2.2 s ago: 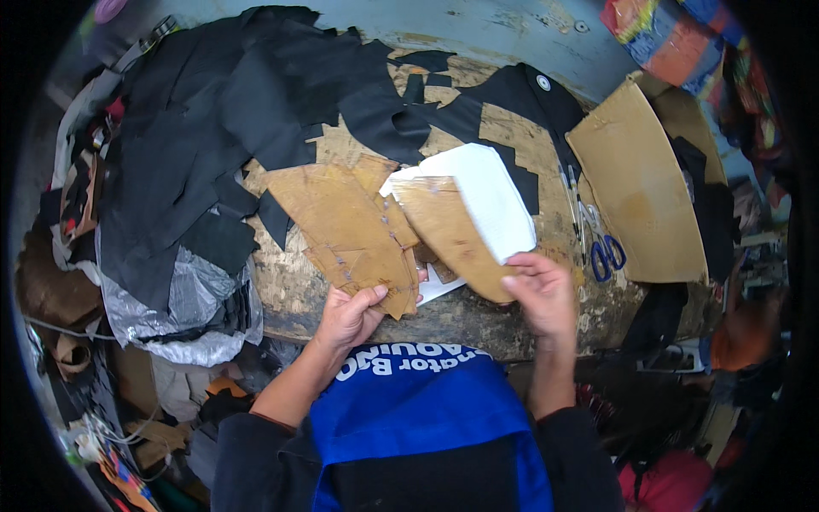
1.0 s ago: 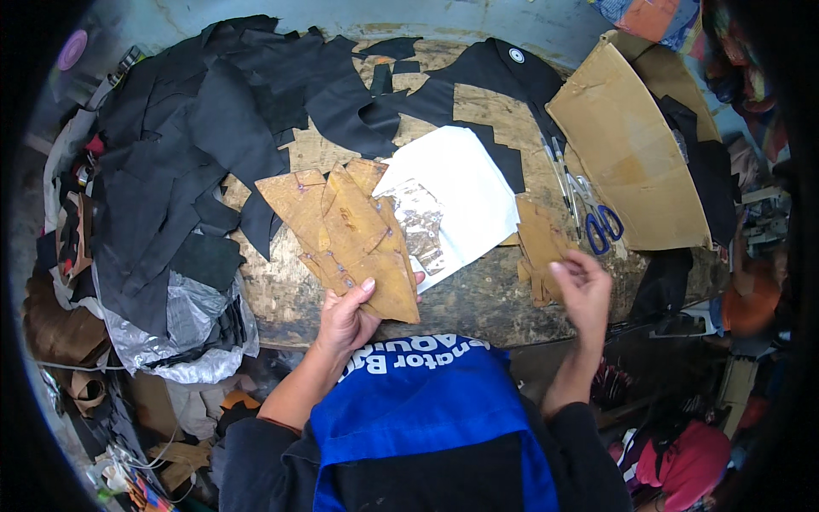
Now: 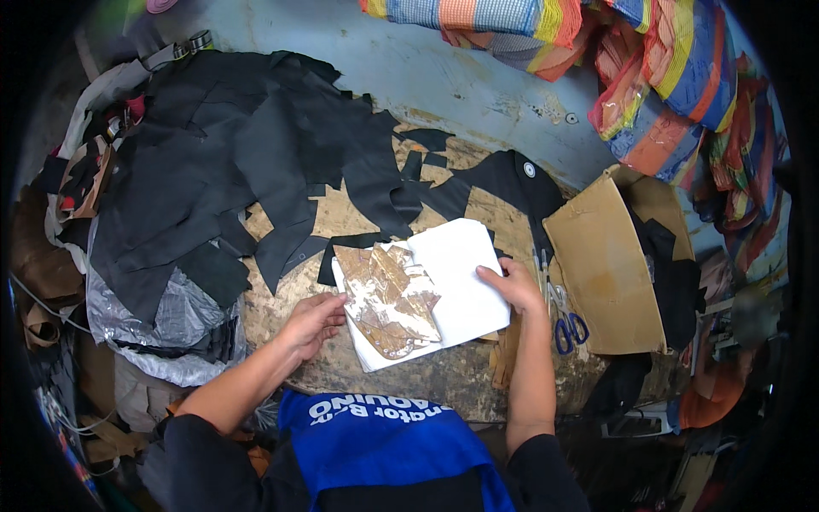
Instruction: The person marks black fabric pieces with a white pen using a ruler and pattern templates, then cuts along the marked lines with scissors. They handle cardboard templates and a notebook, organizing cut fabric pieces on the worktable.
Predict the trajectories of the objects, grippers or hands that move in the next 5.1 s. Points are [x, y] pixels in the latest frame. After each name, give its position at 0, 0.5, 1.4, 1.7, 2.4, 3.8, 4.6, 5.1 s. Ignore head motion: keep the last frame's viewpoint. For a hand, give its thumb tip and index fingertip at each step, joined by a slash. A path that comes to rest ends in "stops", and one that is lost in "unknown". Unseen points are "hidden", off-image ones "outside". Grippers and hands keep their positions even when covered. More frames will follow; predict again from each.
orange-covered notebook: [429, 292] [414, 294] [381, 303] [421, 304] [521, 163] [509, 168] stops
left hand: [345, 296]/[346, 301] [360, 290]/[349, 286] [352, 283]/[361, 296] [404, 296]/[408, 290] [329, 327]/[318, 306] [155, 340]/[154, 338] [141, 333]/[123, 324] [114, 298]/[106, 300]
right hand: [476, 266]/[489, 269] [446, 302]/[451, 273] [370, 354]/[405, 293] [408, 358]/[425, 288] [540, 187]/[536, 161] [423, 265]/[428, 257] [415, 266]/[420, 258] [413, 266]/[418, 258]

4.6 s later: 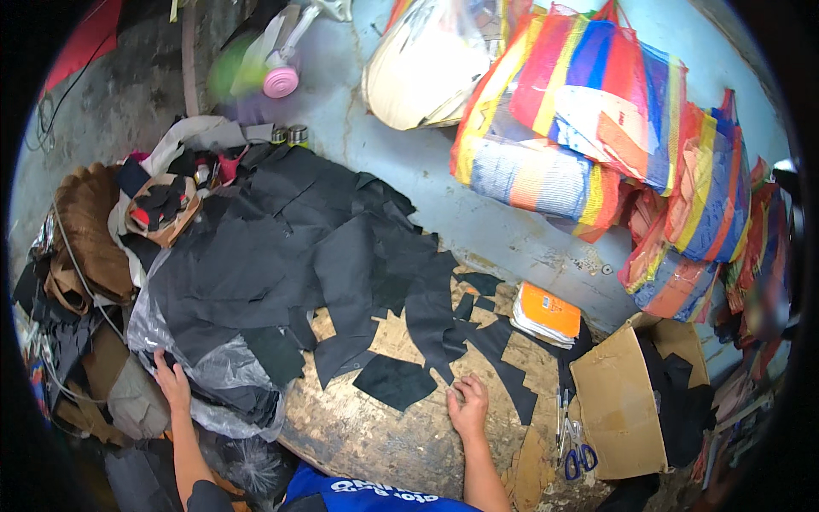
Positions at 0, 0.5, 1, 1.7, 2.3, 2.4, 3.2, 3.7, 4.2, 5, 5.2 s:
black fabric piece with round white sticker: hidden hidden hidden [194, 390] [233, 427] [237, 430] [320, 459] [426, 329] [429, 321] [442, 341] [454, 381]
clear plastic bag: [211, 374] [208, 365] [209, 364] [177, 351] stops
left hand: [175, 364]/[159, 347] [153, 318]/[144, 315] [158, 303]/[158, 298] [170, 405]/[161, 381] [200, 420]/[220, 404] [180, 412]/[210, 396] [268, 396]/[304, 393] [349, 249]/[358, 264] [448, 416]/[442, 380] [436, 358]/[459, 363] [419, 330]/[441, 326]
right hand: [450, 392]/[456, 386] [449, 392]/[455, 386] [450, 393]/[455, 386] [435, 395]/[447, 381] [252, 404]/[229, 391] [253, 412]/[234, 401] outside [511, 393]/[499, 372] [450, 388]/[460, 371] [454, 398]/[460, 371] [502, 454]/[505, 424]

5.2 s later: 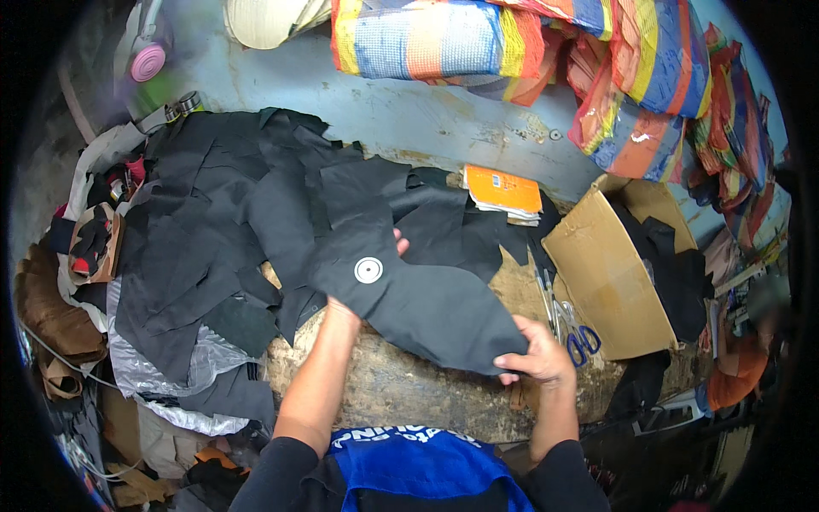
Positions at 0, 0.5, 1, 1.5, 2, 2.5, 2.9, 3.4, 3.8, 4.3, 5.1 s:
black fabric piece with round white sticker: [409, 297] [395, 343] [285, 272] stops
long rectangular black fabric piece: [448, 230] [448, 230] [423, 240] [417, 232] [423, 239] [474, 295] [436, 286] [407, 346] [422, 352] [411, 311] [377, 261]
left hand: [362, 250]/[385, 237] [295, 290]/[321, 282] [215, 234]/[219, 205] [358, 273]/[352, 245] [351, 293]/[350, 280] [406, 239]/[436, 233] [315, 252]/[331, 236] [283, 304]/[271, 267] [315, 330]/[287, 308] [223, 272]/[222, 259] [153, 241]/[150, 211]
right hand: [494, 362]/[487, 327] [502, 359]/[498, 345] [443, 267]/[458, 257] [367, 275]/[362, 269] [472, 267]/[491, 264] [547, 349]/[580, 285] [563, 334]/[593, 287] [551, 336]/[556, 332] [553, 332]/[560, 333] [593, 284]/[590, 272] [604, 236]/[597, 240]

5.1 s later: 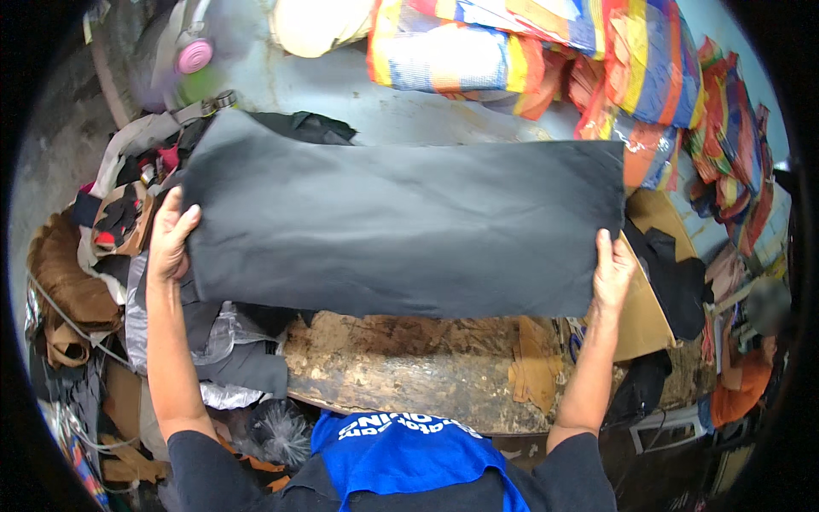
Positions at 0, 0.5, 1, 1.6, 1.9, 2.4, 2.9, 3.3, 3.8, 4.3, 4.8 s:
long rectangular black fabric piece: [403, 228] [431, 236] [433, 233] [397, 245] [379, 286] [374, 334] [381, 331] [354, 319] stops
broad tapered black fabric piece: hidden hidden hidden hidden hidden [205, 239] [205, 239] [205, 239] [206, 243] [150, 169] [221, 196]
left hand: [197, 210]/[196, 184] [253, 212]/[253, 191] [232, 211]/[233, 183] [170, 227]/[173, 203] [210, 262]/[211, 245] [404, 358]/[402, 329] [369, 292]/[357, 268] [214, 267]/[196, 270] [181, 253]/[178, 256] [115, 135]/[126, 131] [153, 194]/[153, 201]
right hand: [601, 234]/[594, 238] [642, 234]/[645, 260] [638, 240]/[645, 268] [582, 245]/[587, 274] [542, 283]/[543, 300] [390, 366]/[389, 336] [463, 295]/[479, 272] [468, 287]/[483, 264] stops

